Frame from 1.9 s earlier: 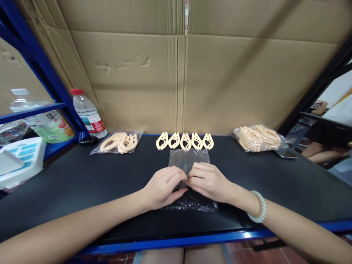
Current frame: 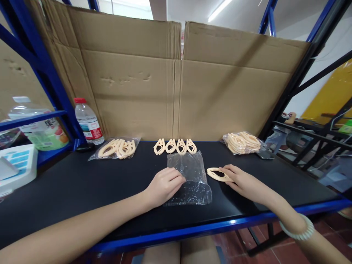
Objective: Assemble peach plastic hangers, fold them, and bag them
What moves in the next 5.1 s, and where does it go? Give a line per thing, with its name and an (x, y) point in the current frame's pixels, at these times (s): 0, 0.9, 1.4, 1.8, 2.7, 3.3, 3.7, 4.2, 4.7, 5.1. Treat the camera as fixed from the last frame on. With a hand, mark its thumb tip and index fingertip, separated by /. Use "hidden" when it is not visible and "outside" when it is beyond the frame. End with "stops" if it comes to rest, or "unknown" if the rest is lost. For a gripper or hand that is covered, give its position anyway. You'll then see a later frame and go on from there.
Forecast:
peach folded hanger: (218, 175) (221, 190) (194, 177) (194, 174) (197, 177) (198, 170) stops
peach folded hanger: (191, 147) (191, 147) (191, 147) (191, 147) (191, 147) (191, 147) (191, 147) (192, 147) (209, 157) (226, 175)
left hand: (182, 181)/(185, 183) (183, 182)/(186, 184) (184, 183)/(185, 184) (184, 184)/(185, 186) (188, 191)/(188, 194) (188, 191)/(189, 194) (188, 191)/(188, 193) (187, 190)/(187, 193) (185, 189)/(187, 193) (185, 186)/(189, 188)
right hand: (228, 179)/(218, 170) (248, 219)/(232, 205) (198, 197)/(191, 194) (198, 189)/(194, 192) (201, 198)/(195, 190) (202, 186)/(196, 184) (198, 164)/(193, 162) (197, 145)/(189, 143) (221, 158)/(215, 158) (239, 176)/(235, 172)

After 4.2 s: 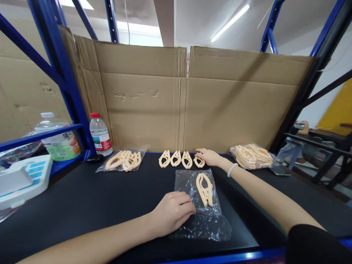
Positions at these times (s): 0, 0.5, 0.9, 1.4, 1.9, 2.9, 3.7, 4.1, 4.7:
peach folded hanger: (199, 160) (217, 172) (238, 196) (198, 220) (184, 198) (183, 187) stops
peach folded hanger: (187, 160) (187, 160) (187, 160) (187, 160) (187, 160) (187, 160) (187, 160) (192, 162) (202, 166)
left hand: (193, 210)/(194, 214) (192, 208)/(194, 214) (192, 206)/(196, 208) (191, 205)/(197, 206) (190, 205)/(195, 206) (191, 206)/(196, 207) (190, 206)/(195, 209) stops
right hand: (204, 158)/(196, 156) (230, 174)/(224, 173) (253, 198)/(248, 193) (208, 250)/(197, 244) (196, 237)/(186, 220) outside/(183, 213) (196, 157)/(185, 153) (200, 158)/(195, 158) (213, 169)/(209, 167)

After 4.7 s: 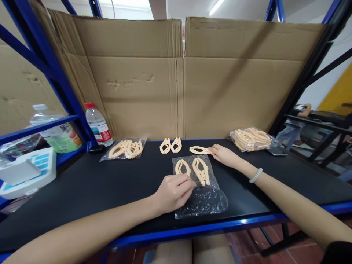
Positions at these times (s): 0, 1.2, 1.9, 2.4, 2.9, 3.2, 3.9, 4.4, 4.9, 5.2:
peach folded hanger: (201, 150) (217, 205) (202, 170) stops
peach folded hanger: (177, 145) (177, 145) (177, 145) (177, 145) (177, 145) (176, 146) (184, 149) (191, 147) (226, 205) (206, 201)
right hand: (212, 153)/(208, 151) (247, 230)/(228, 230) (210, 184)/(208, 193) (211, 181)/(206, 179) (197, 152)/(196, 153) (185, 144)/(173, 141) (191, 147)/(188, 146) (197, 143)/(193, 143) (250, 207)/(244, 206) (223, 220)/(211, 220)

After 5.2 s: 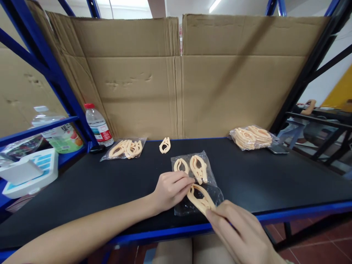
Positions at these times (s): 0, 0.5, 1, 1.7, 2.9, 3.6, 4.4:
peach folded hanger: (202, 200) (197, 196) (186, 170) (194, 170) (197, 170) (197, 170) hidden
peach folded hanger: (165, 145) (165, 145) (165, 145) (165, 145) (165, 149) (214, 164) (199, 166)
right hand: (219, 219)/(208, 219) (205, 214)/(200, 217) (188, 192)/(182, 187) (188, 205)/(180, 190) (171, 145)/(168, 146) (235, 162)/(230, 157) (209, 182)/(205, 184)

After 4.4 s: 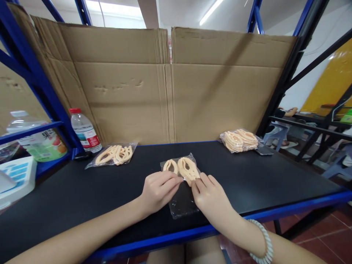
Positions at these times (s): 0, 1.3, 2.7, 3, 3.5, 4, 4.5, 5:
clear plastic bag: (183, 184) (175, 201) (181, 196) (181, 196) (176, 197) (156, 203) (146, 208) (139, 216)
peach folded hanger: (171, 168) (163, 196) (168, 194) (168, 194) (165, 195) (148, 209) (137, 218) (128, 223)
peach folded hanger: (189, 171) (181, 200) (186, 195) (184, 195) (181, 195) (161, 199) (151, 201) (146, 209)
left hand: (178, 182)/(182, 181) (170, 239)/(178, 233) (156, 213)/(161, 215) (151, 229)/(165, 221) (152, 249)/(158, 227) (170, 256)/(178, 242) (163, 244)/(174, 237) (146, 260)/(158, 257)
right hand: (198, 186)/(194, 189) (202, 206)/(200, 216) (205, 198)/(198, 203) (204, 201)/(199, 202) (196, 233)/(195, 205) (179, 189)/(183, 197) (167, 188)/(163, 183) (170, 191)/(165, 198)

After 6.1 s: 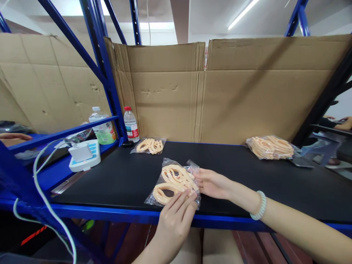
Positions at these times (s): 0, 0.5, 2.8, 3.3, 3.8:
clear plastic bag: (176, 184) (176, 185) (186, 159) (178, 149) (151, 142)
peach folded hanger: (166, 194) (167, 194) (182, 163) (177, 153) hidden
peach folded hanger: (178, 177) (178, 177) (186, 154) (177, 145) hidden
left hand: (191, 209)/(198, 206) (192, 210)/(200, 203) (171, 148)/(171, 149) (165, 144)/(166, 147) unknown
right hand: (193, 175)/(189, 174) (188, 180)/(187, 175) (189, 154)/(189, 152) (181, 145)/(181, 145) (147, 133)/(148, 134)

